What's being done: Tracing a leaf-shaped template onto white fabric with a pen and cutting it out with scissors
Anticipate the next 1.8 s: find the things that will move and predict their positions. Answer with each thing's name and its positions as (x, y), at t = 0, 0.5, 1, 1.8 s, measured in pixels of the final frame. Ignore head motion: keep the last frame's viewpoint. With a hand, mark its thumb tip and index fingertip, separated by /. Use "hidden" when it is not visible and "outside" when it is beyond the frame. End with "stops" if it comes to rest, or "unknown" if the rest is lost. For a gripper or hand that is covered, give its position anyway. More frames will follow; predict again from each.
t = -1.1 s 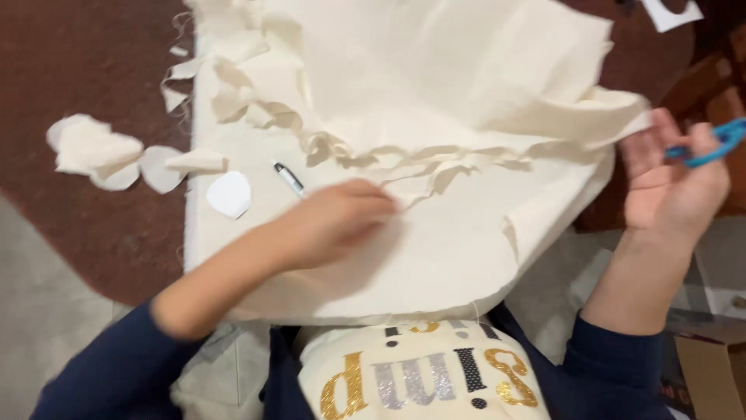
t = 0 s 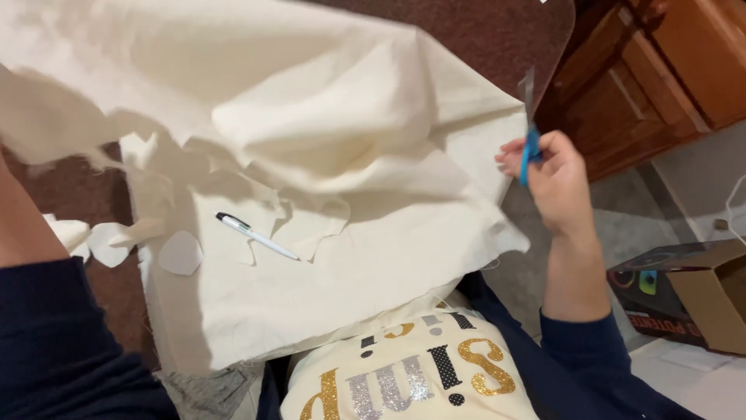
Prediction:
blue-handled scissors: (530, 134) (487, 197) (508, 172) (509, 177)
right hand: (506, 154)/(524, 150) (473, 224)/(494, 208) (494, 196)/(476, 159) (512, 210)/(477, 232)

